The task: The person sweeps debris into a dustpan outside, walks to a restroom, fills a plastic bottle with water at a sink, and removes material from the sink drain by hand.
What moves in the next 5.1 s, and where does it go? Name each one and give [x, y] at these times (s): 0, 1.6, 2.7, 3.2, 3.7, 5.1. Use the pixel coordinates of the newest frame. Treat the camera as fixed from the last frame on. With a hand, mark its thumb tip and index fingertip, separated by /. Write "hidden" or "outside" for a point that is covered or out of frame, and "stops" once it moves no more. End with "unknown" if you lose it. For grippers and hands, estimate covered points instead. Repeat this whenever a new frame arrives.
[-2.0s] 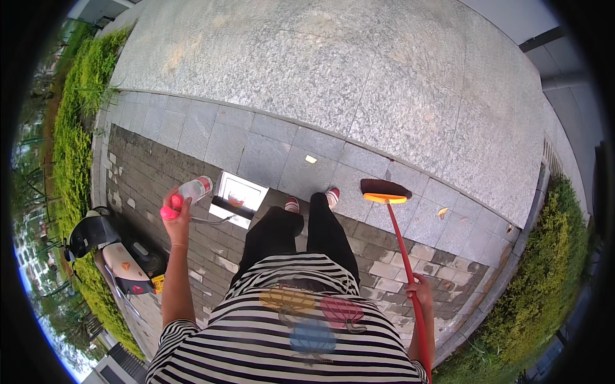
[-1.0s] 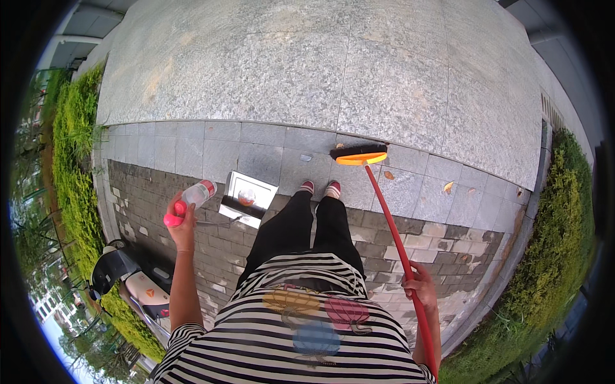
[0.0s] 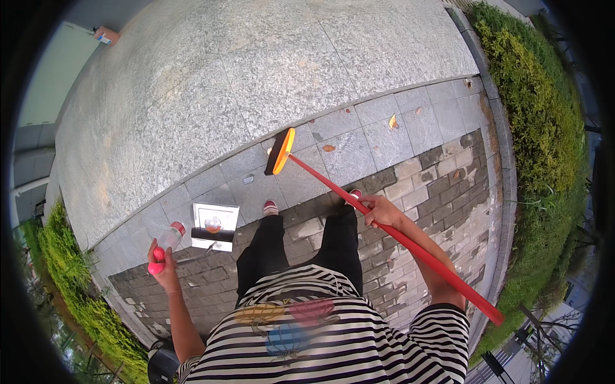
red-handled broom with orange head: [348, 198] [457, 158] [479, 146] [440, 171] [428, 174] [400, 166]
metal dustpan with pink-tipped handle: [213, 227] [354, 164] [391, 126] [383, 134] [381, 139] [310, 145]
clear plastic bottle with red label: [170, 239] [324, 166] [370, 126] [367, 131] [367, 133] [284, 135]
left hand: [168, 251]/[156, 242] [321, 185]/[313, 167] [373, 146]/[370, 131] [373, 149]/[369, 135] [374, 148]/[369, 134] [291, 144]/[282, 133]
right hand: [368, 222]/[358, 203] [469, 177]/[459, 163] [496, 180]/[491, 169] [476, 208]/[465, 195] [457, 206]/[447, 194] [420, 194]/[414, 180]

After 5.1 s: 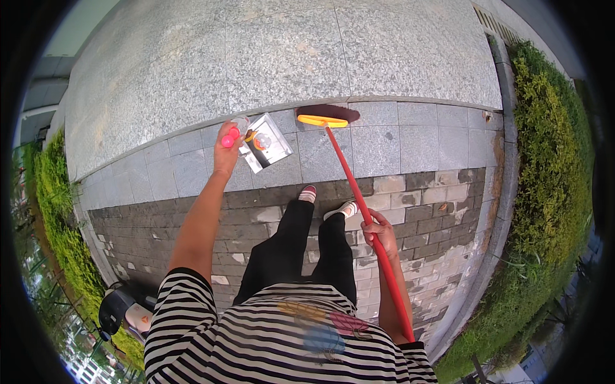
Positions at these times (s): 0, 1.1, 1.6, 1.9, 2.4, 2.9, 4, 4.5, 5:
red-handled broom with orange head: [357, 192] [455, 283] [467, 261] [477, 232] [519, 214] [533, 171] [566, 177] [581, 175] [581, 183]
metal dustpan with pink-tipped handle: [263, 144] [441, 184] [484, 175] [485, 170] [500, 153] [514, 132] [580, 143] hidden hidden
clear plastic bottle with red label: [238, 129] [439, 161] [484, 167] [491, 160] [500, 134] [511, 121] hidden hidden [590, 183]
left hand: [243, 139]/[237, 126] [430, 169]/[437, 158] [475, 178]/[483, 172] [484, 168]/[492, 162] [498, 139]/[501, 131] [511, 129]/[512, 121] unknown
right hand: [368, 230]/[369, 211] [435, 317]/[438, 309] [456, 288]/[457, 280] [473, 289]/[471, 273] [515, 254]/[514, 242] [535, 189]/[531, 181] [565, 223]/[563, 208] [573, 218]/[569, 208] [574, 208]/[570, 204]

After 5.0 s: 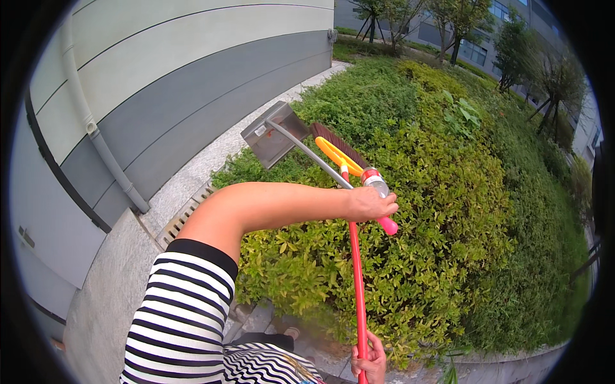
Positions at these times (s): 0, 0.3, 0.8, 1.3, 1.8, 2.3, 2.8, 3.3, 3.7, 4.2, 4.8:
red-handled broom with orange head: [356, 250] [320, 256] [343, 258] [178, 275] [94, 318] [64, 301] hidden hidden hidden hidden hidden
metal dustpan with pink-tipped handle: [275, 134] [278, 139] [174, 246] [124, 361] [122, 372] [96, 343] [61, 326] hidden hidden hidden hidden
clear plastic bottle with red label: [376, 184] [368, 206] [209, 169] [109, 309] [81, 315] [64, 318] [52, 319] hidden hidden hidden hidden
gray door with metal lever handle: [50, 211] [50, 211] [50, 211] [50, 211] [50, 211] [50, 211] [50, 211] [50, 211] [50, 211] [44, 203] [64, 258]
left hand: [373, 213]/[384, 208] [367, 233]/[379, 228] [202, 190]/[202, 160] [109, 314]/[99, 302] [118, 358]/[111, 348] [87, 322]/[83, 315] unknown
right hand: [361, 355]/[372, 328] [337, 336]/[343, 310] [381, 356]/[381, 329] [245, 316]/[234, 294] [76, 268]/[85, 280] [43, 278]/[52, 292] [44, 286]/[48, 292] [108, 287]/[113, 290] [57, 268]/[60, 269] [33, 233]/[29, 226] [32, 235]/[29, 227]

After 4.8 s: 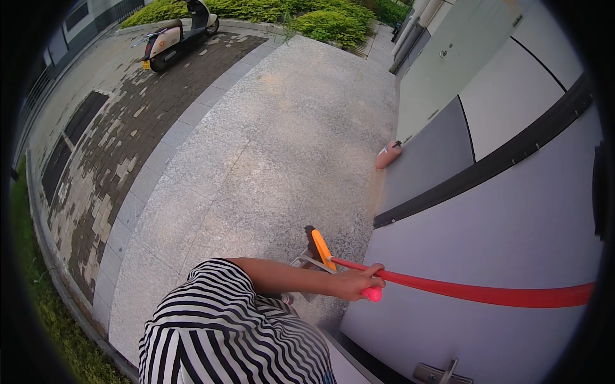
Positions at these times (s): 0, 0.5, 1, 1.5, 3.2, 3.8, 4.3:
red-handled broom with orange head: [399, 278] [410, 326] outside outside outside outside outside
metal dustpan with pink-tipped handle: [312, 264] [345, 328] [337, 365] outside outside outside outside
clear plastic bottle with red label: [332, 315] [376, 337] outside outside outside outside outside
gray door with metal lever handle: [351, 370] hidden hidden outside stops
left hand: [365, 299]/[380, 289] [361, 331]/[379, 330] [349, 383]/outside outside outside outside outside

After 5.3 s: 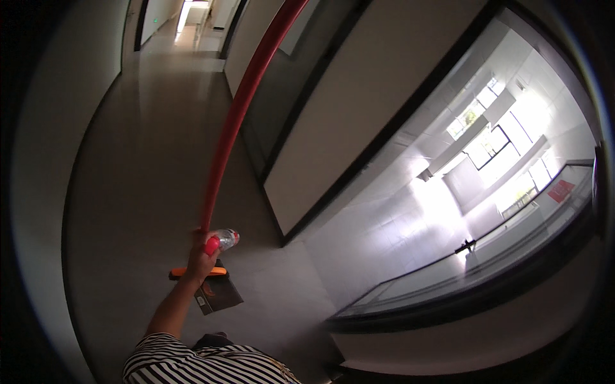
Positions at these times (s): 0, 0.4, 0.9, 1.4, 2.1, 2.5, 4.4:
red-handled broom with orange head: [210, 197] [169, 190] [89, 178] [77, 164] [78, 108] [104, 78] [173, 18]
metal dustpan with pink-tipped handle: [217, 292] [226, 277] [196, 234] [162, 207] [149, 132] [154, 101] [187, 32]
clear plastic bottle with red label: [224, 240] [207, 227] [152, 202] [123, 181] [115, 120] [131, 90] [183, 27]
left hand: [216, 249]/[215, 235] [204, 239]/[196, 227] [153, 216]/[141, 207] [122, 192]/[113, 187] [113, 126]/[106, 123] [129, 94]/[125, 91] [182, 29]/[180, 26]
right hand: [331, 359]/[337, 355] [328, 304]/[329, 301] [321, 246]/[321, 242] [261, 229]/[262, 233] [214, 128]/[215, 129] [203, 127]/[203, 129] [207, 53]/[208, 55]

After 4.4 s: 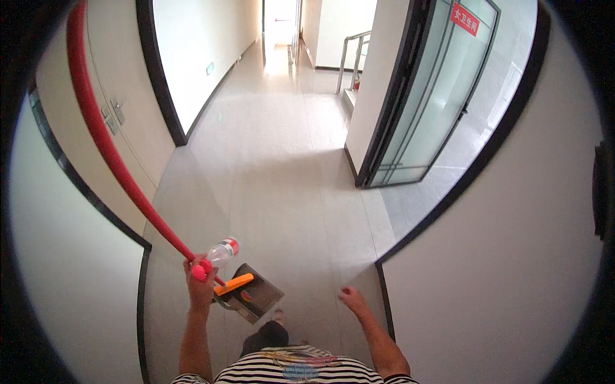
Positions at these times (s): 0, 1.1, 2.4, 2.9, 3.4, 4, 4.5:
red-handled broom with orange head: [159, 223] [366, 135] [498, 157] [515, 170] [511, 181] [472, 176] [423, 139]
metal dustpan with pink-tipped handle: [250, 296] [374, 169] [454, 165] [457, 157] [453, 161] [444, 173] [431, 173]
clear plastic bottle with red label: [221, 253] [395, 142] [499, 140] [499, 152] [494, 159] [456, 158] [446, 147]
left hand: [219, 269]/[209, 255] [380, 149]/[383, 136] [468, 159]/[469, 158] [471, 148]/[467, 145] [460, 153]/[457, 150] [444, 165]/[442, 163] [427, 168]/[427, 171]
right hand: [345, 297]/[347, 293] [378, 151]/[387, 137] [505, 138]/[507, 137] [504, 149]/[510, 150] [498, 153]/[503, 158] [461, 153]/[465, 156] [440, 131]/[444, 133]

